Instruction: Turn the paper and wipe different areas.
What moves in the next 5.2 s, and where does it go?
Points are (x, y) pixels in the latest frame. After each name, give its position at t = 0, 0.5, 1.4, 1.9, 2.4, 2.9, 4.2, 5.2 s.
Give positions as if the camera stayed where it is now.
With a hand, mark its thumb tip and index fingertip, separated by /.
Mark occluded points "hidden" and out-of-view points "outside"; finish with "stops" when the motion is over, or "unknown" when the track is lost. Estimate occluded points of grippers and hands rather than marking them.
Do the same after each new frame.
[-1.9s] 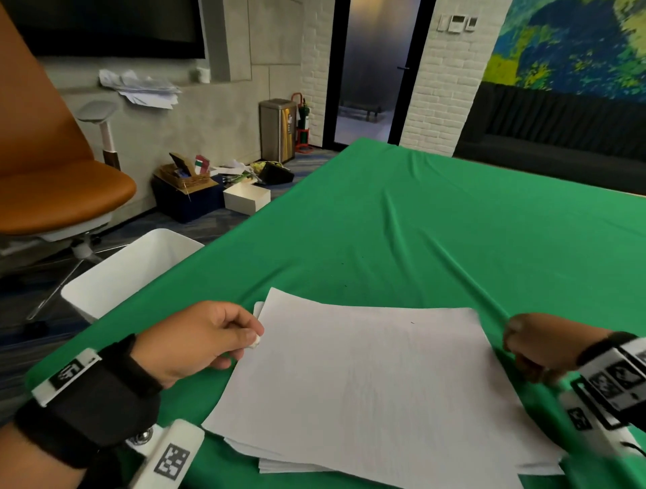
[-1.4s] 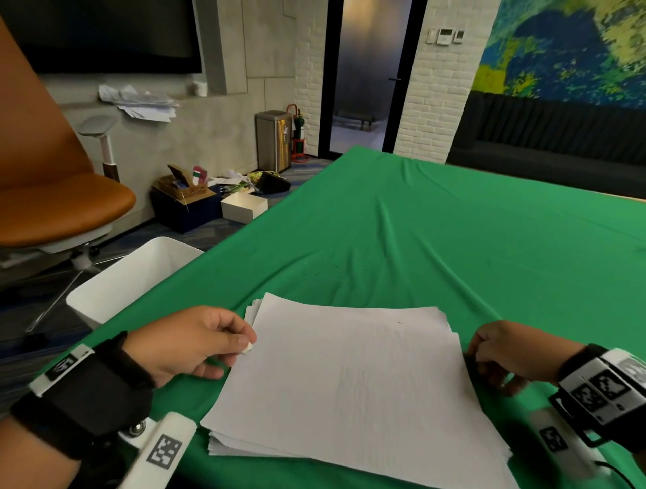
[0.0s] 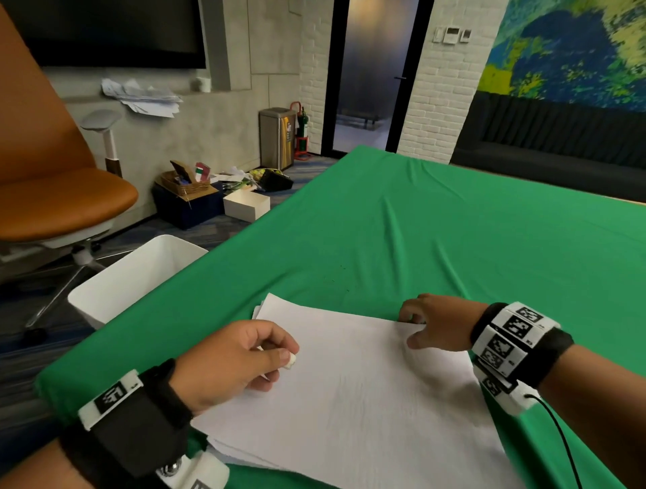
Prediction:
small white eraser: (290, 360) (277, 362) (273, 349) (339, 314) (341, 322) (336, 340) (339, 304) (337, 358)
left hand: (285, 356)/(293, 354) (277, 362)/(282, 360) (273, 355)/(280, 349) (336, 321)/(339, 318) (337, 322)/(339, 329) (333, 341)/(337, 343) (336, 303)/(336, 303) (331, 357)/(333, 355)
right hand: (406, 341)/(403, 321) (410, 360)/(408, 326) (369, 434)/(370, 346) (349, 422)/(351, 332) (351, 422)/(348, 325) stops

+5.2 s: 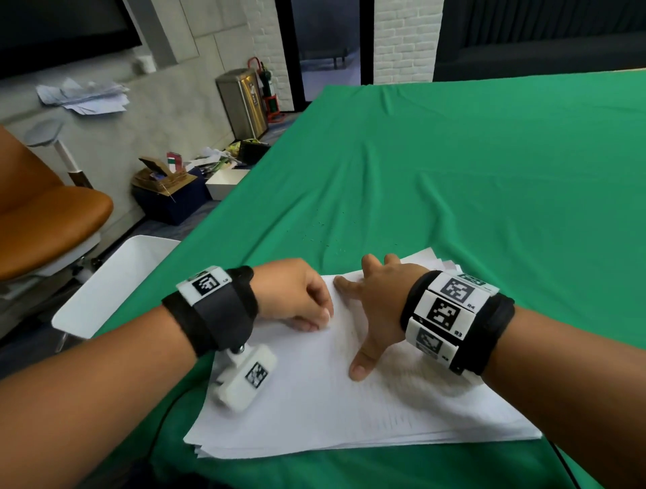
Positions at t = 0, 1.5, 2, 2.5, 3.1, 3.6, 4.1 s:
small white eraser: (328, 319) (328, 336) (341, 408) (321, 389) (304, 380) (228, 394) (239, 455)
left hand: (322, 320)/(324, 317) (328, 336)/(328, 335) (337, 413)/(339, 411) (322, 394)/(325, 392) (304, 384)/(307, 383) (231, 394)/(243, 390) (241, 454)/(257, 434)
right hand: (351, 381)/(336, 279) (349, 384)/(335, 279) (348, 387)/(335, 279) (346, 387)/(334, 278) (345, 388)/(333, 280) (346, 383)/(349, 285) (286, 443)/(284, 452)

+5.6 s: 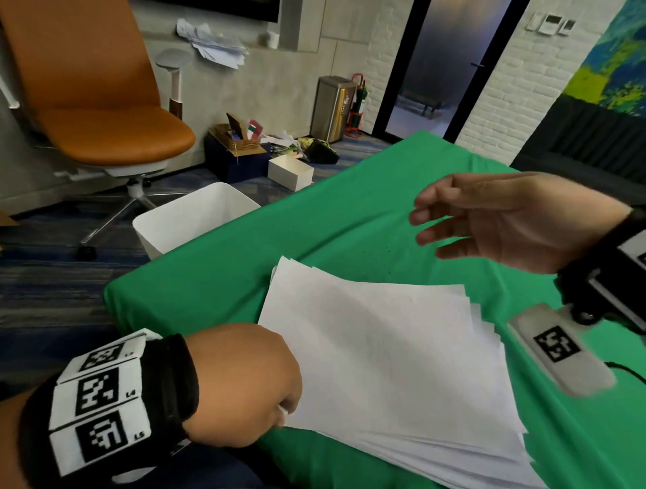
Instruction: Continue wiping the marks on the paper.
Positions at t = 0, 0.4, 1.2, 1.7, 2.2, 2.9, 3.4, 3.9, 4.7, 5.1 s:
small white eraser: (283, 412) (281, 413) (281, 398) (294, 380) (373, 317) (382, 323) (384, 319) (382, 328) (381, 320) (372, 336)
left hand: (244, 372)/(250, 370) (291, 403)/(284, 397) (301, 396)/(311, 392) (302, 390)/(313, 392) (372, 319)/(374, 314) (381, 321)/(379, 320) (385, 318)/(385, 317) (383, 323)/(384, 321) (381, 321)/(384, 322) (372, 333)/(373, 333)
right hand: (458, 193)/(422, 202) (336, 286)/(329, 294) (417, 334)/(414, 306) (409, 387)/(411, 326) (406, 411)/(407, 320) (405, 410)/(401, 308) (405, 411)/(400, 307) (403, 411)/(399, 307) (403, 413)/(400, 310) (403, 415)/(405, 314)

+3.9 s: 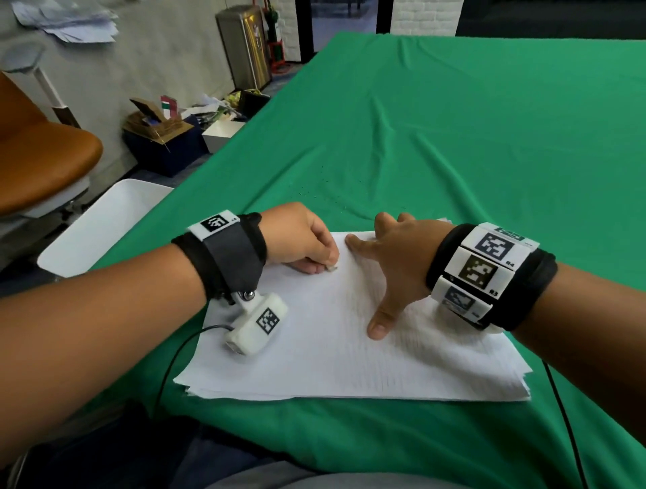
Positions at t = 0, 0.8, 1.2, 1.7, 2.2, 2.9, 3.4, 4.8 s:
small white eraser: (332, 266) (327, 260) (323, 280) (300, 298) (311, 325) (312, 324) (315, 298) (338, 262)
left hand: (331, 261)/(332, 259) (328, 261)/(331, 260) (321, 277)/(323, 276) (300, 297)/(307, 295) (310, 322)/(315, 321) (310, 318)/(315, 321) (313, 301)/(321, 297) (337, 263)/(331, 266)
right hand: (367, 343)/(345, 238) (365, 346)/(346, 241) (365, 348)/(353, 242) (370, 341)/(372, 253) (365, 348)/(333, 352) (332, 202)/(324, 189) (367, 327)/(359, 253) (368, 322)/(358, 252)

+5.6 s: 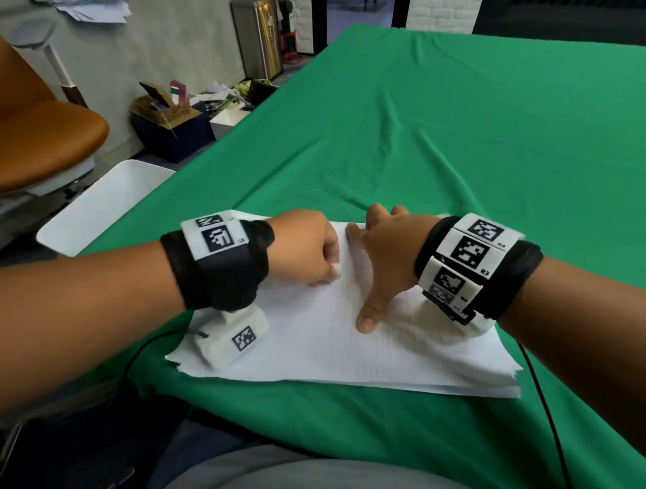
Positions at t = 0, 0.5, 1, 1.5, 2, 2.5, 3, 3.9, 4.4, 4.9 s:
small white eraser: (336, 270) (336, 287) (332, 360) (323, 294) (334, 302) (328, 299) (326, 299) (311, 280) (319, 315) (330, 309)
left hand: (337, 269)/(328, 273) (333, 287)/(335, 289) (335, 357)/(337, 354) (321, 299)/(327, 284) (320, 301)/(331, 292) (327, 299)/(330, 295) (329, 308)/(332, 291) (311, 294)/(313, 279) (317, 316)/(323, 307) (332, 313)/(331, 303)
right hand: (360, 337)/(355, 238) (357, 341)/(351, 236) (357, 342)/(351, 237) (357, 342)/(351, 237) (356, 341)/(351, 236) (357, 341)/(351, 234) (359, 340)/(352, 234) (359, 338)/(344, 224) (362, 358)/(348, 235) (369, 367)/(346, 240)

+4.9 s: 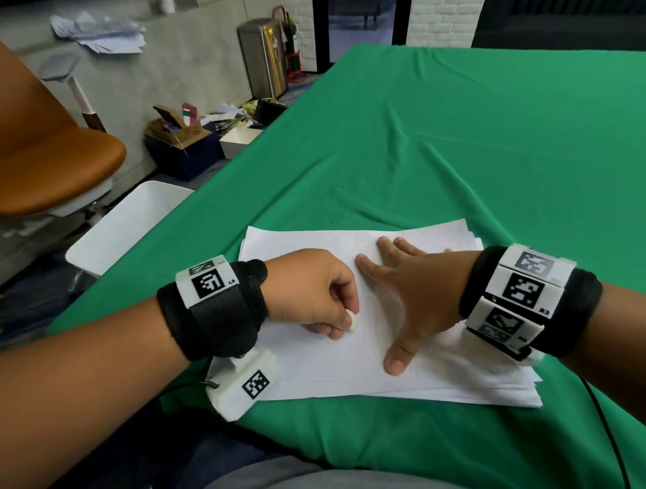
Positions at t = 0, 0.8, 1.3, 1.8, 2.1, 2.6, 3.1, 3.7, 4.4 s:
small white eraser: (349, 320) (349, 327) (356, 364) (354, 344) (352, 319) (348, 289) (348, 329) (323, 283) (303, 281)
left hand: (351, 323)/(349, 314) (351, 330)/(354, 323) (360, 361)/(364, 357) (356, 343)/(359, 339) (354, 322)/(355, 317) (347, 292)/(346, 288) (348, 329)/(349, 323) (322, 283)/(333, 276) (307, 291)/(305, 271)
right hand: (391, 376)/(361, 252) (390, 379)/(360, 253) (391, 381)/(360, 254) (390, 382)/(359, 254) (391, 383)/(360, 255) (389, 382)/(360, 255) (389, 382)/(360, 255) (387, 378)/(357, 252) (356, 236)/(355, 230)

